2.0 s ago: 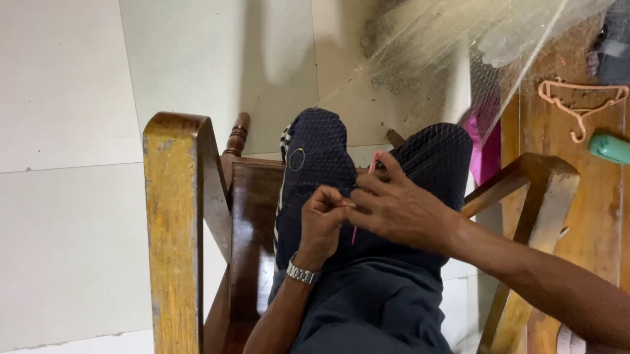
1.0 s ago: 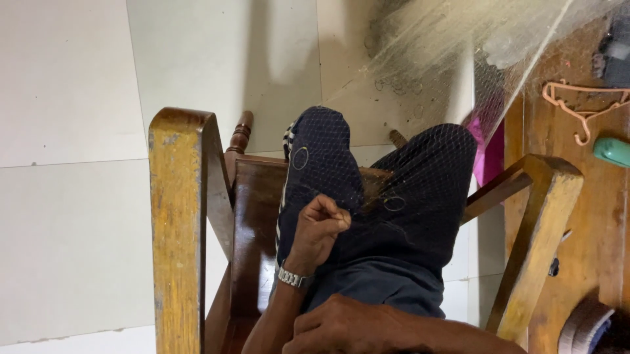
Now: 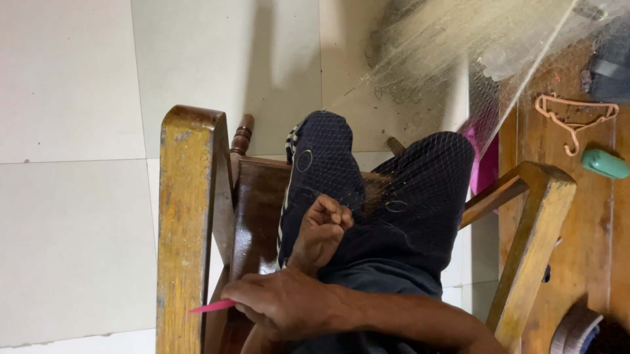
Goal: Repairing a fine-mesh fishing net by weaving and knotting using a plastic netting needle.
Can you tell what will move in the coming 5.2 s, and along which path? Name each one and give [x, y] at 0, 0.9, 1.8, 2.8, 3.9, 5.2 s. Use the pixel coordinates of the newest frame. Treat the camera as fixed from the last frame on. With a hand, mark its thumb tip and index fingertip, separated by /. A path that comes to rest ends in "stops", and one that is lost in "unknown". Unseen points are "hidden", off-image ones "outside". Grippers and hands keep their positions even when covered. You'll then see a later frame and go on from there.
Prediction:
pink plastic netting needle: [231, 304] [401, 191] [337, 237] [338, 321] [402, 241] [576, 194]
fine-mesh fishing net: [428, 90] [428, 91] [432, 91] [438, 95] [464, 101] [453, 102]
left hand: [341, 229]/[332, 214] [339, 210]/[340, 208] [344, 209]/[347, 209] [348, 212]/[345, 210] [368, 198]/[357, 192] [357, 202]/[350, 194]
right hand: [238, 305]/[224, 299] [392, 195]/[381, 196] [329, 246]/[322, 252] [330, 343]/[327, 341] [405, 246]/[399, 247] [583, 201]/[597, 175]

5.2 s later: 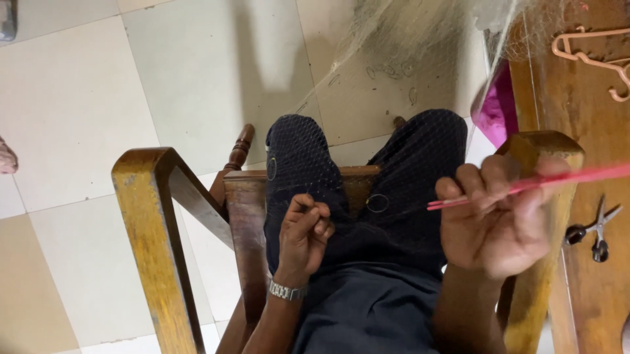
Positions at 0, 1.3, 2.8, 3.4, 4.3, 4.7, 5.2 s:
pink plastic netting needle: [532, 184] [336, 206] outside outside hidden hidden [371, 209]
fine-mesh fishing net: [404, 87] [398, 90] [401, 94] [391, 103] [394, 108] [397, 104] [390, 96]
left hand: [318, 211]/[309, 204] [310, 216]/[307, 205] [319, 222]/[312, 212] [319, 231]/[311, 220] [331, 238]/[315, 228] [333, 235]/[322, 229] [340, 231]/[330, 221]
right hand: [543, 191]/[552, 158] [341, 192]/[347, 203] outside outside outside outside [389, 206]/[373, 204]

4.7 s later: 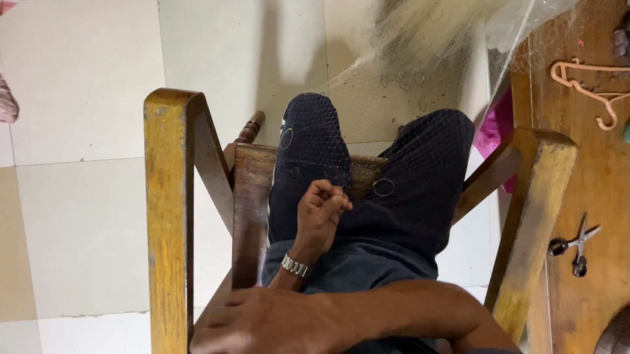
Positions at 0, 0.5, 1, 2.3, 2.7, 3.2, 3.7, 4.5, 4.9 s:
pink plastic netting needle: hidden [382, 176] [367, 189] [384, 174] [352, 207] hidden hidden [240, 274] [392, 144]
left hand: [343, 199]/[332, 193] [349, 198]/[339, 189] [348, 197]/[339, 189] [353, 193]/[339, 185] [351, 195]/[339, 187] [354, 203]/[340, 196] [349, 212]/[335, 204] [343, 215]/[336, 204] [331, 183]/[337, 191]
right hand: outside [399, 175]/[385, 172] [380, 189]/[371, 186] [374, 184]/[367, 183] [350, 216]/[347, 208] [345, 342]/outside [320, 345]/outside [245, 284]/[227, 297] [400, 150]/[394, 153]

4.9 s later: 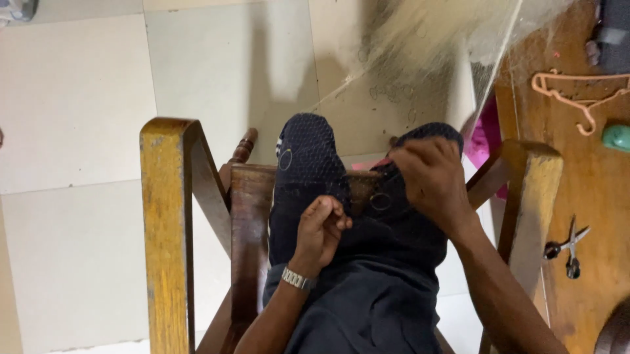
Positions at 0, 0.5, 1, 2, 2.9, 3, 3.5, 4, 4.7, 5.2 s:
pink plastic netting needle: [387, 161] [371, 203] [312, 255] [311, 352] [330, 344] [332, 344] [344, 339] [374, 251] [400, 175] [360, 196]
fine-mesh fishing net: [413, 90] [415, 93] [414, 89] [421, 92] [427, 90] [428, 90] [437, 88] [436, 92] [425, 92] [421, 92]
left hand: [328, 199]/[335, 206] [326, 194]/[336, 203] [327, 192]/[337, 203] [334, 204]/[337, 200] [343, 197]/[339, 191] [341, 195]/[336, 189] [339, 175]/[335, 171] [346, 197]/[343, 192] [341, 212]/[333, 197] [339, 210]/[332, 197]
right hand: [395, 167]/[389, 170] [379, 203]/[375, 199] [316, 276]/[301, 269] outside/[307, 353] [334, 352]/outside [333, 351]/outside [349, 343]/[334, 343] [355, 347]/[344, 351] [401, 173]/[392, 177] [363, 188]/[357, 187]

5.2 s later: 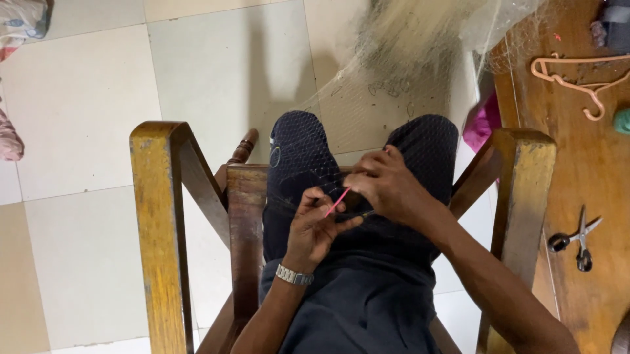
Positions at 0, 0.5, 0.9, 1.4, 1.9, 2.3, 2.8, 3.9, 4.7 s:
pink plastic netting needle: [346, 193] [329, 266] [331, 305] [319, 332] [291, 349] hidden hidden [359, 160] [347, 196]
left hand: [326, 208]/[319, 195] [327, 202]/[319, 190] [331, 200]/[320, 191] [338, 201]/[328, 197] [341, 210]/[335, 201] [344, 214]/[331, 199] [346, 216]/[329, 202] [342, 211]/[327, 207] [347, 204]/[330, 204]
right hand: [349, 185]/[344, 184] [330, 265]/[321, 272] [344, 294]/[328, 298] [330, 325]/[319, 326] [302, 347]/[289, 339] outside outside [369, 165]/[360, 155] [364, 204]/[351, 195]

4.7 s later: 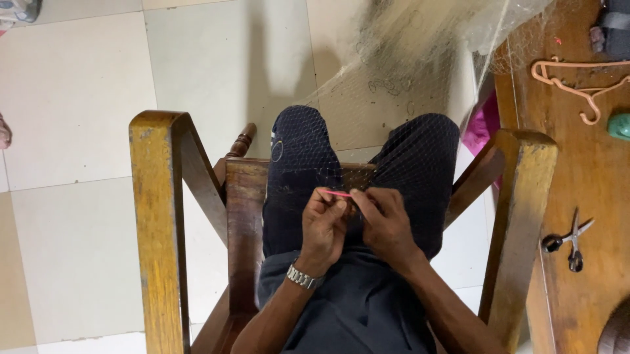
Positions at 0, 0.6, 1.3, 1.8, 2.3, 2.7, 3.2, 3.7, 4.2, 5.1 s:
pink plastic netting needle: [346, 195] [376, 200] [321, 196] [387, 178] [371, 196] [363, 215] [343, 252] [321, 296] [294, 347] [227, 326]
left hand: [346, 202]/[329, 201] [344, 201]/[326, 199] [337, 194]/[325, 200] [344, 199]/[326, 198] [345, 198]/[327, 198] [345, 198]/[327, 198] [344, 205]/[328, 206] [339, 213]/[323, 212] [328, 210]/[320, 207] [339, 221]/[325, 208]
right hand: [364, 202]/[350, 193] [388, 203]/[381, 195] [328, 192]/[318, 192] [374, 182]/[367, 187] [357, 207]/[356, 204] [363, 218]/[356, 215] outside outside [305, 347]/[294, 353] [238, 333]/[231, 336]

